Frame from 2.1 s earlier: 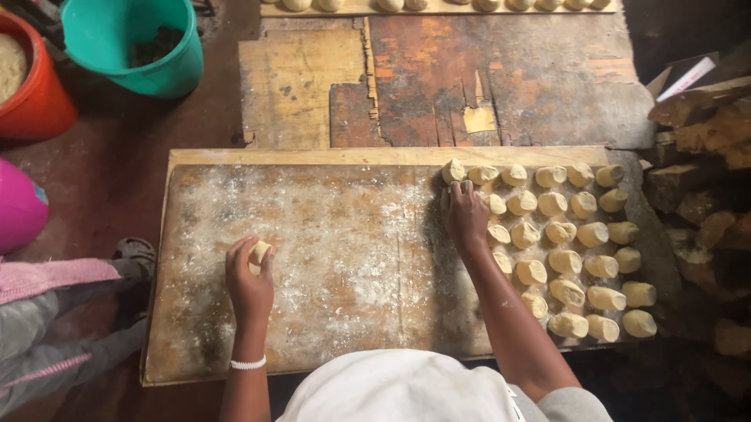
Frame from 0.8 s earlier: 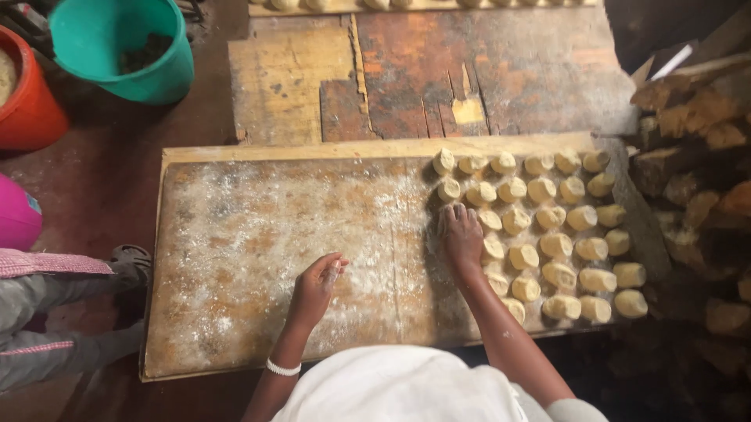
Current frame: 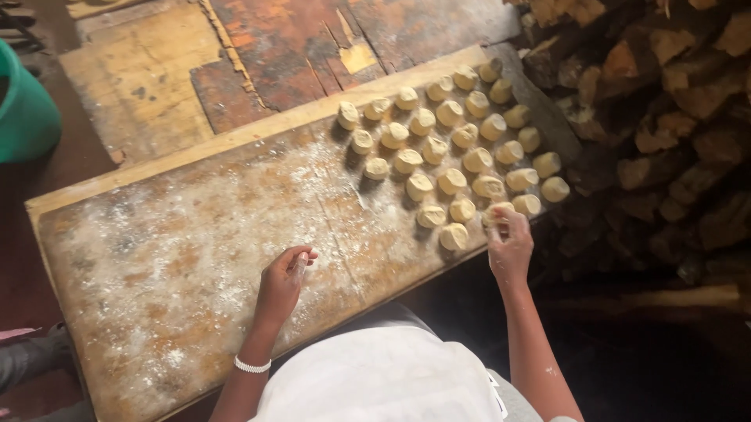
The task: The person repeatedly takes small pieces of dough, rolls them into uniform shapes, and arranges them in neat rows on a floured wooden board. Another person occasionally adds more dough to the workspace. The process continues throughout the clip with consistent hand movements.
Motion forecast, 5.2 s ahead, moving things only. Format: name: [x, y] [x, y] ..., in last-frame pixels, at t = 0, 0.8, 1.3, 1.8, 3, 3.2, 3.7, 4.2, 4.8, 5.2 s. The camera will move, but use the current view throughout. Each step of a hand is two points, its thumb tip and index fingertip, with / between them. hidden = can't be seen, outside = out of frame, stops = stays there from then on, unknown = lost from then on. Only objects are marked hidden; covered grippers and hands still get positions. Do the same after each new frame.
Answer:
pale dough piece: [462, 210] [467, 222] [462, 223] [466, 227] [473, 217] stops
pale dough piece: [453, 237] [453, 237] [452, 252] hidden [448, 253] [448, 254] [452, 250] [456, 246] [456, 246] [449, 244]
pale dough piece: hidden hidden hidden hidden hidden hidden hidden hidden [271, 218] [284, 227]
left hand: [306, 255]/[312, 249] [457, 274]/[451, 250] [453, 264]/[453, 238] [456, 261]/[450, 241] [440, 224]/[438, 216] [445, 226]/[442, 219] [401, 244]/[397, 235] [266, 304]/[264, 297] [262, 233]/[234, 212] [277, 252]/[270, 231]
right hand: [493, 225]/[495, 209] [477, 240]/[457, 220] [473, 240]/[453, 222] [472, 230]/[456, 213] [441, 259]/[438, 242] [441, 260]/[438, 243] [440, 261]/[441, 246] [391, 231]/[392, 217] [476, 235]/[481, 223] [440, 245]/[457, 229]

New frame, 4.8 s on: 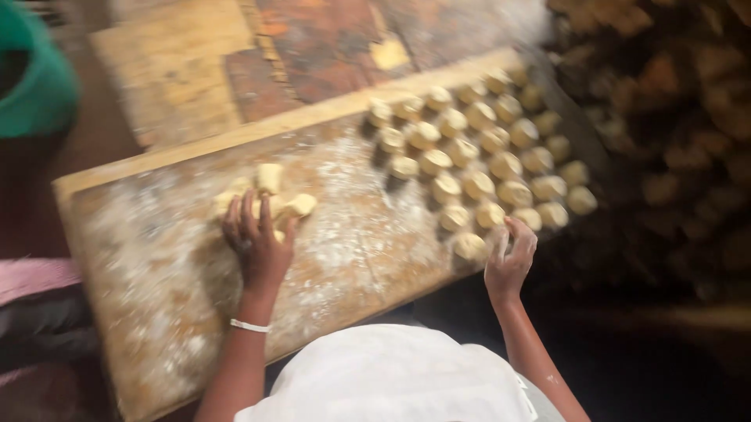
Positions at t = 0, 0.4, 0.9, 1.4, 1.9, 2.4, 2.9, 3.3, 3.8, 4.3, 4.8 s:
pale dough piece: [300, 205] [309, 214] [314, 212] [395, 201] [406, 193] [417, 196] [425, 195] stops
pale dough piece: hidden hidden [250, 255] [241, 262] [245, 261] [245, 274] [306, 260] [415, 249] [431, 221] stops
pale dough piece: hidden hidden [263, 246] [263, 246] [263, 246] [263, 246] [263, 246] [263, 246] [265, 247] [264, 257] [359, 258]
pale dough piece: hidden [230, 230] [230, 230] [230, 230] [230, 230] [230, 230] [230, 230] [230, 230] [230, 230] [230, 230] [320, 246]
left hand: [291, 219]/[266, 197] [301, 238]/[295, 218] [274, 267]/[269, 251] [258, 268]/[247, 247] [260, 267]/[252, 250] [256, 269]/[240, 260] [307, 271]/[299, 246] [276, 271]/[263, 248] [283, 258]/[262, 238] [259, 266]/[254, 251] [331, 271]/[329, 247]
right hand: [497, 233]/[503, 222] [459, 240]/[478, 226] [321, 231]/[316, 192] [398, 182]/[388, 190] [398, 192]/[411, 186] [410, 189]/[420, 178] [329, 251]/[319, 236] [417, 236]/[419, 235] [421, 211]/[430, 208] [421, 217]/[436, 207] [357, 257]/[351, 247]

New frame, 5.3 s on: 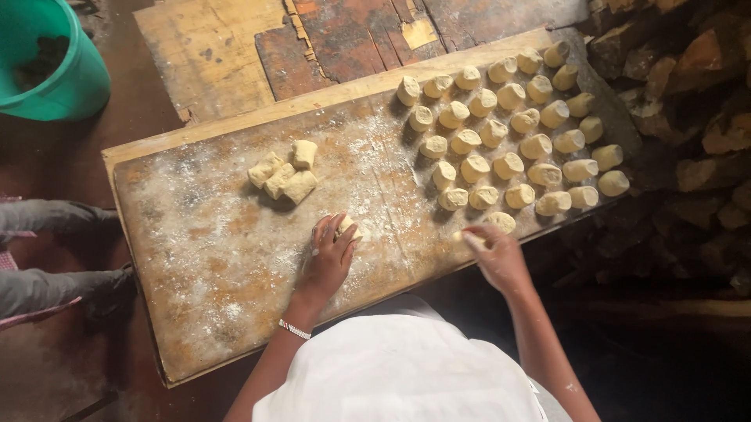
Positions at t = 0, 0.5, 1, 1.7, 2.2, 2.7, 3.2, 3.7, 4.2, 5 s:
pale dough piece: [468, 238] [458, 223] [454, 221] [458, 236] [458, 236] [458, 236] [452, 239] [454, 248] [460, 236] [460, 236]
pale dough piece: [347, 227] [348, 233] [345, 231] [434, 285] [470, 278] [389, 286] [392, 275] [391, 277] [388, 274] [382, 269]
left hand: [355, 247]/[355, 228] [361, 256]/[357, 232] [357, 250]/[354, 231] [413, 275]/[434, 275] [402, 277]/[404, 272] [375, 278]/[376, 263] [385, 263]/[391, 263] [384, 265]/[389, 264] [380, 264]/[387, 263] [374, 258]/[380, 259]
right hand: [462, 238]/[464, 231] [448, 231]/[462, 220] [446, 223]/[456, 215] [437, 302]/[435, 272] [471, 265]/[457, 260] [390, 289]/[381, 267] [443, 241]/[458, 226] [443, 246]/[455, 235] [433, 214]/[450, 202] [435, 190]/[440, 169]

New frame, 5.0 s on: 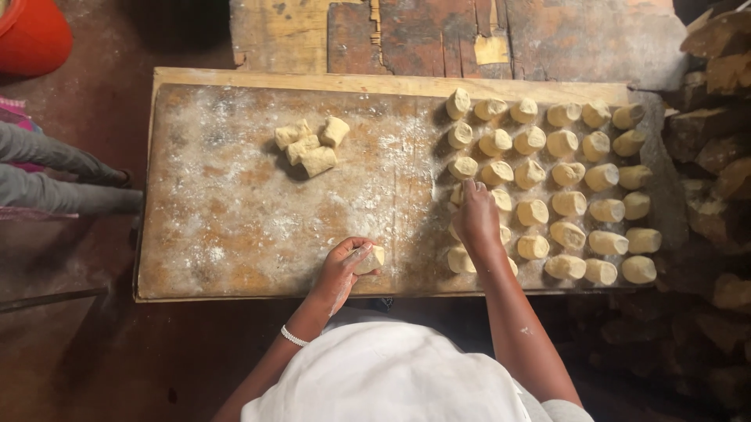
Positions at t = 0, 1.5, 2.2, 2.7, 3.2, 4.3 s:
pale dough piece: [371, 258] [429, 102] [430, 108] stops
pale dough piece: [334, 131] [334, 131] [334, 131] [338, 139] [379, 149] [429, 138]
pale dough piece: [318, 161] [318, 161] [323, 157] [323, 193] [305, 213] [318, 220]
left hand: [368, 245]/[375, 249] [322, 175]/[311, 151] [324, 176]/[311, 150] [318, 203]/[314, 183] [291, 202]/[304, 196] [308, 209]/[315, 204]
right hand: [455, 203]/[468, 183] [431, 107]/[423, 80] [401, 142]/[401, 127] [357, 176]/[344, 137] [370, 147]/[373, 137] [422, 98]/[445, 88]

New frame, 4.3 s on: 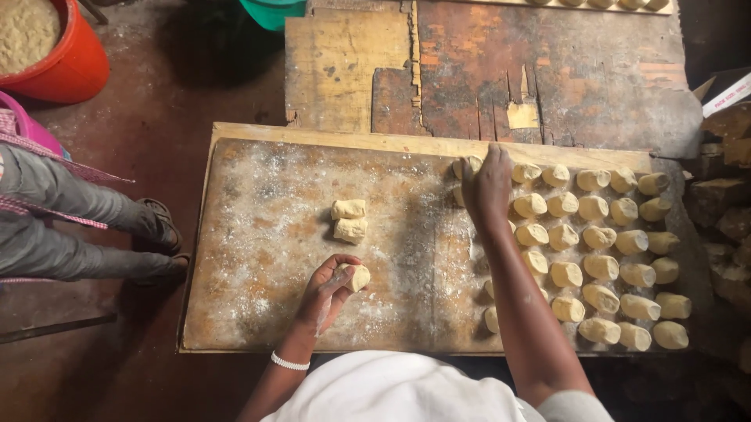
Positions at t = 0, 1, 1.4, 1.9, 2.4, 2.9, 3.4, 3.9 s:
pale dough piece: [356, 278] [379, 278] [480, 228] [458, 223] [458, 235] stops
pale dough piece: [350, 230] [350, 230] [350, 230] [353, 231] [375, 263] [436, 292] [465, 279] [456, 279]
pale dough piece: [349, 209] [349, 209] [349, 209] [349, 209] [349, 209] [378, 258] [367, 265] [357, 276]
left hand: [350, 270]/[356, 264] [367, 257]/[385, 250] [369, 267]/[379, 259] [355, 245]/[342, 223] [373, 270]/[362, 255] [376, 279]/[367, 256] [359, 280]/[357, 262] [355, 277]/[349, 260]
right hand: [459, 162]/[481, 152] [377, 296]/[374, 263] [475, 233]/[479, 220] [447, 236]/[458, 211] [389, 287]/[386, 263] [429, 287]/[421, 277] [454, 275]/[465, 256] [438, 269]/[453, 248]

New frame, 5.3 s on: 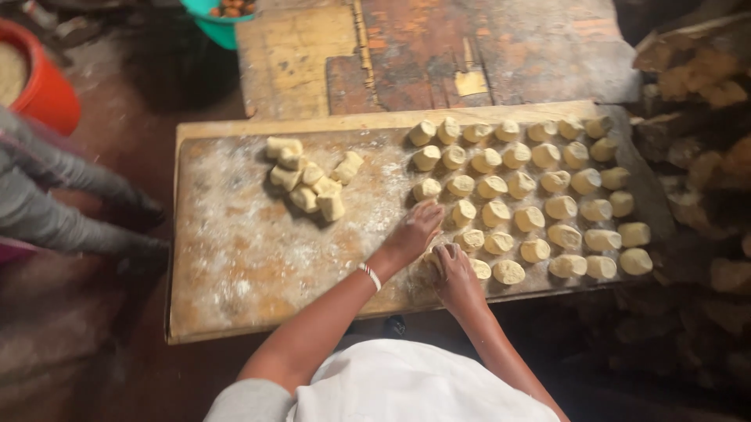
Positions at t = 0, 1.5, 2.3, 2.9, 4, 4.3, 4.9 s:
pale dough piece: [331, 206] [404, 277] [448, 281] hidden [438, 272] stops
pale dough piece: [347, 166] [347, 166] [358, 165] [396, 200] [379, 118] [387, 124] [387, 124]
pale dough piece: [327, 188] [327, 188] [327, 188] [327, 188] [320, 169] [324, 185] [417, 151]
left hand: [440, 229]/[443, 209] [401, 287]/[406, 270] [363, 192]/[356, 173] [396, 224]/[385, 201] [319, 167]/[330, 161] [311, 183]/[314, 168] [325, 226]/[332, 216]
right hand: [434, 274]/[436, 248] [413, 276]/[408, 269] [433, 274]/[456, 264] [402, 201]/[391, 195] [369, 135]/[372, 124] [351, 179]/[331, 188] [420, 152]/[416, 152]

